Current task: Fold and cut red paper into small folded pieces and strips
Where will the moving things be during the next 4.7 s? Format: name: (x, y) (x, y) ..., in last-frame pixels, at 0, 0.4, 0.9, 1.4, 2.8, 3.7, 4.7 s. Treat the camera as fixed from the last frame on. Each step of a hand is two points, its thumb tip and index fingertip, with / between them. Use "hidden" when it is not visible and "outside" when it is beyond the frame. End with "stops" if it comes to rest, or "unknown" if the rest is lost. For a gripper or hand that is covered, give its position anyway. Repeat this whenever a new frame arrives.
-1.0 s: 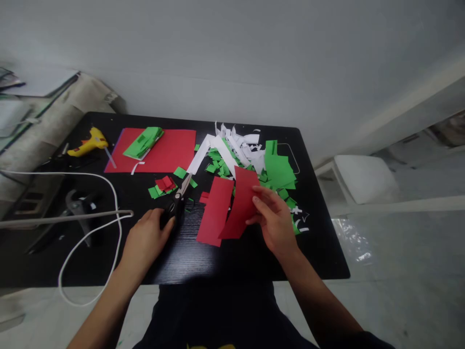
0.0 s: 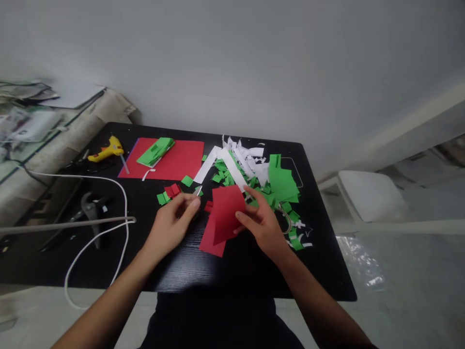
long red paper strip: (227, 212) (220, 204) (220, 222) (206, 234) (198, 248) stops
left hand: (198, 200)/(199, 204) (219, 195)/(217, 199) (223, 219)/(222, 208) (220, 213)/(217, 221) (220, 215)/(216, 224) (222, 223)/(218, 230) (223, 225)/(218, 232)
right hand: (235, 211)/(242, 187) (229, 193)/(231, 189) (223, 205)/(224, 204) (224, 214)/(223, 204) (220, 225)/(223, 213) (222, 229)/(223, 221) (223, 230)/(224, 224)

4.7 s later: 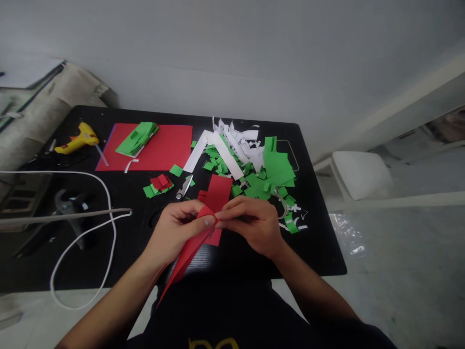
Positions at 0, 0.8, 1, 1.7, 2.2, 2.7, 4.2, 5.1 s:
long red paper strip: (189, 248) (188, 249) (186, 248) (189, 249) (187, 257) (221, 231) (231, 245) (237, 244)
left hand: (216, 218)/(211, 225) (216, 217)/(212, 224) (214, 214)/(211, 222) (208, 204)/(208, 221) (215, 211)/(216, 221) (214, 228)/(215, 231) (215, 228)/(210, 239) (206, 219)/(207, 210)
right hand: (215, 224)/(216, 218) (215, 223)/(216, 219) (213, 227)/(217, 214) (216, 216)/(219, 218) (215, 216)/(222, 219) (237, 204)/(241, 211) (209, 222)/(211, 211) (211, 214)/(214, 203)

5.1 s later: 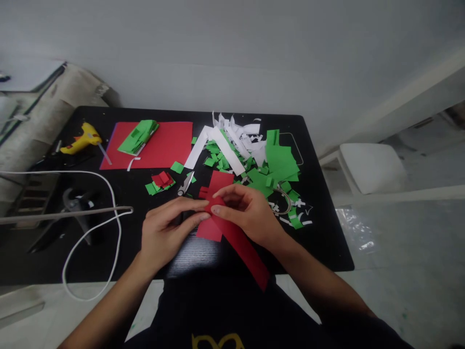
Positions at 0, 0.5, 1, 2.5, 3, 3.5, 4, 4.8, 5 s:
long red paper strip: (237, 239) (235, 238) (235, 240) (230, 232) (231, 235) (229, 236) (218, 230) (219, 243) (220, 244)
left hand: (206, 215)/(207, 206) (208, 218)/(209, 209) (206, 220)/(210, 210) (204, 213)/(204, 220) (198, 215)/(198, 224) (203, 212)/(200, 219) (188, 212)/(185, 222) (214, 235)/(212, 242) (215, 236)/(211, 243)
right hand: (210, 210)/(213, 199) (208, 215)/(215, 204) (208, 218)/(213, 205) (209, 209)/(212, 208) (208, 216)/(212, 216) (208, 225)/(210, 227) (228, 227)/(229, 229) (223, 242)/(224, 240) (224, 241)/(224, 240)

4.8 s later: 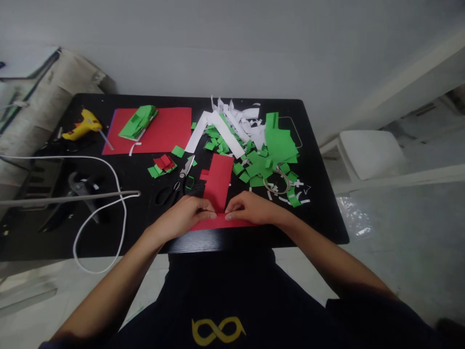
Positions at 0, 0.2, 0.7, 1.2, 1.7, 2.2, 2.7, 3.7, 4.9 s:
long red paper strip: (221, 221) (221, 222) (222, 218) (221, 217) (220, 218) (223, 217) (221, 217) (217, 217) (220, 209)
left hand: (216, 214)/(214, 220) (217, 214)/(213, 222) (217, 212)/(214, 220) (213, 209)/(213, 208) (206, 231)/(218, 217) (225, 230)/(225, 212) (194, 230)/(196, 213) (199, 225)/(206, 216) (207, 221)/(215, 214)
right hand: (224, 220)/(225, 219) (225, 219)/(225, 219) (228, 214)/(226, 210) (232, 219)/(225, 220) (231, 220)/(219, 212) (249, 221)/(244, 209) (251, 220)/(246, 209) (230, 218)/(226, 220) (231, 217)/(224, 217)

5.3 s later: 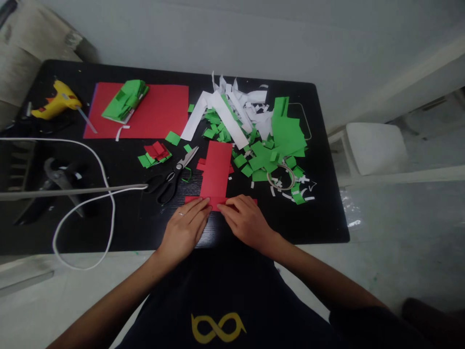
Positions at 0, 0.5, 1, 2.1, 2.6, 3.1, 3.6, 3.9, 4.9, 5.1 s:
left hand: (206, 215)/(213, 208) (205, 214)/(213, 208) (204, 215)/(215, 204) (217, 217)/(218, 198) (214, 218)/(211, 199) (194, 217)/(190, 200) (199, 210)/(202, 199) (200, 210)/(203, 201) (214, 197)/(209, 206) (215, 197)/(211, 206)
right hand: (224, 211)/(217, 208) (220, 210)/(216, 212) (220, 210)/(211, 201) (249, 206)/(249, 193) (222, 220)/(217, 201) (222, 219)/(216, 201) (223, 210)/(216, 203) (228, 209)/(214, 204) (213, 195)/(220, 194) (214, 196)/(221, 196)

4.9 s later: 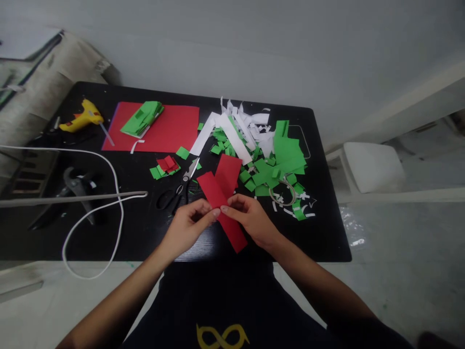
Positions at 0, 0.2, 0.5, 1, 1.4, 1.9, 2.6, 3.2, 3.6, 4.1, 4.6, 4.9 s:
long red paper strip: (222, 211) (223, 213) (223, 215) (224, 216) (221, 212) (214, 215) (218, 225) (217, 221) (223, 212) stops
left hand: (220, 210)/(214, 218) (221, 210)/(216, 219) (221, 209)/(216, 220) (220, 212)/(216, 222) (218, 213)/(215, 222) (222, 209)/(218, 206) (194, 187)/(192, 181) (193, 201)/(189, 203) (214, 226)/(217, 210) (219, 234)/(219, 216) (220, 234)/(219, 216) (213, 231)/(212, 213)
right hand: (219, 209)/(225, 208) (220, 209)/(226, 209) (221, 207)/(225, 208) (222, 204)/(223, 210) (223, 206)/(223, 211) (218, 214)/(215, 218) (221, 223)/(219, 228) (243, 220)/(243, 226) (236, 225)/(228, 211) (229, 230)/(224, 215) (234, 230)/(230, 215) (245, 227)/(240, 214)

